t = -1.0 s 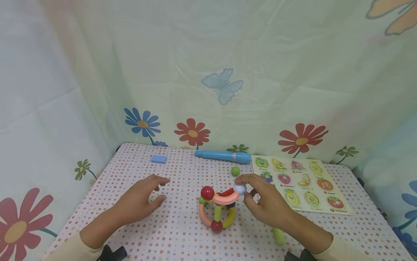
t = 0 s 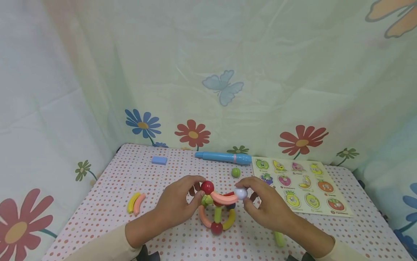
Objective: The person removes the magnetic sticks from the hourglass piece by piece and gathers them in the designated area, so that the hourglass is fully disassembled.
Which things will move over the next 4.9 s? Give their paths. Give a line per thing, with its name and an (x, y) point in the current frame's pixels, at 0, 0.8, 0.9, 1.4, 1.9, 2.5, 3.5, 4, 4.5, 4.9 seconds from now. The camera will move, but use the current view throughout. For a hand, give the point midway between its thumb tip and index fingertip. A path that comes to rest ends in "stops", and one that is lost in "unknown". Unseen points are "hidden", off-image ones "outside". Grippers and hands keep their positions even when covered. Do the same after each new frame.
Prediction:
red magnetic ball: (207, 187) (218, 173) (222, 173) (229, 175) (234, 184) (234, 186) (238, 184) (246, 173) (249, 166) (249, 166)
pink curved magnetic stick: (223, 199) (212, 184) (212, 183) (214, 184) (216, 182) (220, 178) stops
white magnetic ball: (240, 193) (222, 203) (219, 203) (218, 202) (208, 195) hidden hidden hidden hidden hidden
light green straight magnetic stick: hidden (219, 187) (220, 187) (224, 189) (225, 192) stops
red straight magnetic stick: (229, 194) hidden hidden hidden (216, 194) (217, 199) stops
left hand: (214, 188) (225, 179) (227, 179) (232, 185) (229, 186) (229, 191) stops
right hand: (249, 194) (234, 206) (233, 207) (241, 193) (240, 186) (241, 188) (244, 186) (254, 175) (259, 167) (259, 166)

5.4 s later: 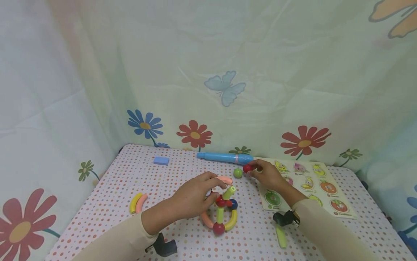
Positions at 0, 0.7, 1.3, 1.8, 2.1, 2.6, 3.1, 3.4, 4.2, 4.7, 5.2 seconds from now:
pink curved magnetic stick: (223, 179) (224, 179) (224, 181) (225, 180) (223, 180) (219, 178) (215, 177) (215, 179) (212, 184) (210, 185) (193, 194)
white magnetic ball: hidden hidden hidden (207, 193) (207, 193) (206, 193) (205, 193) (208, 197) (218, 202) stops
left hand: (231, 194) (231, 193) (230, 189) (232, 191) (231, 187) (227, 180) (224, 177) (221, 178) (222, 195) (221, 197) (204, 203)
right hand: (258, 169) (257, 172) (256, 170) (246, 183) (244, 188) (218, 195) (215, 193) (219, 196) (224, 204) stops

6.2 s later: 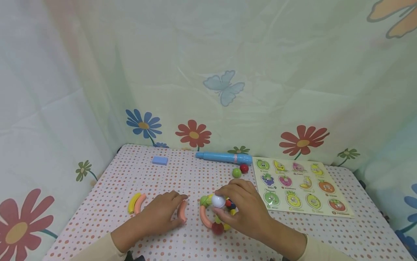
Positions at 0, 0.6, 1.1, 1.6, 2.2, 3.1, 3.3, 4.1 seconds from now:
pink curved magnetic stick: (182, 210) (181, 212) (165, 205) (148, 205) (144, 204) stops
left hand: (196, 210) (197, 216) (179, 206) (163, 205) (158, 204) (213, 202) (223, 203) (228, 201)

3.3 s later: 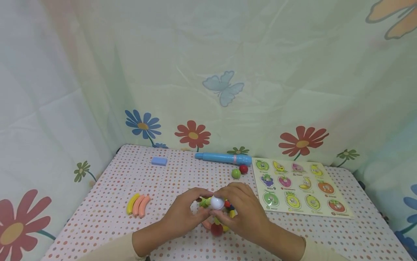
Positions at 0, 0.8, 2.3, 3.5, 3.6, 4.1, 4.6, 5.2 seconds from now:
white magnetic ball: (218, 202) (216, 203) (253, 170) (248, 177) stops
left hand: (222, 203) (228, 202) stops
right hand: (222, 204) (223, 206) (263, 170) (257, 177) (257, 178) (254, 175) (238, 192) (235, 194)

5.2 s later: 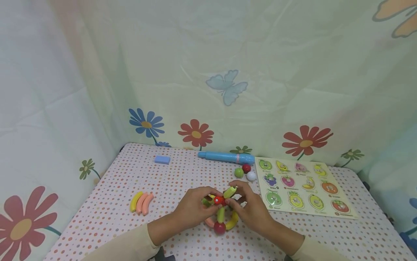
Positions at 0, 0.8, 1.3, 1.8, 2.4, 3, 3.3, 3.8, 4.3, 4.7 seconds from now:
light green straight magnetic stick: (229, 192) (227, 191) (241, 197) (269, 204) (288, 226) (288, 235) (288, 237) stops
right hand: (237, 193) (235, 190) (246, 198) (274, 205) (292, 229) (292, 239) (291, 238) (272, 211) (241, 204) (224, 202)

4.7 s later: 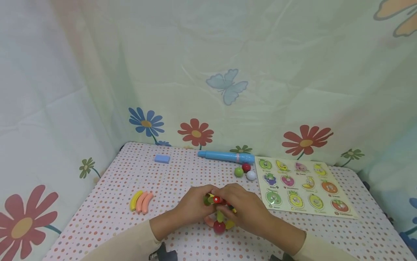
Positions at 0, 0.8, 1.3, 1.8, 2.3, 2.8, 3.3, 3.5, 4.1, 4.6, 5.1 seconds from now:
red straight magnetic stick: (218, 199) (224, 190) (223, 188) (231, 193) (255, 202) (280, 210) (295, 220) (297, 223) (294, 235) (293, 237) (294, 240)
left hand: (230, 200) (232, 201) (232, 201) (232, 201) (232, 201) (232, 201) (232, 201) (232, 201) (232, 201) (230, 200) (223, 205)
right hand: (224, 202) (233, 192) (231, 189) (238, 194) (261, 203) (285, 212) (299, 222) (301, 226) (298, 239) (297, 239) (274, 207)

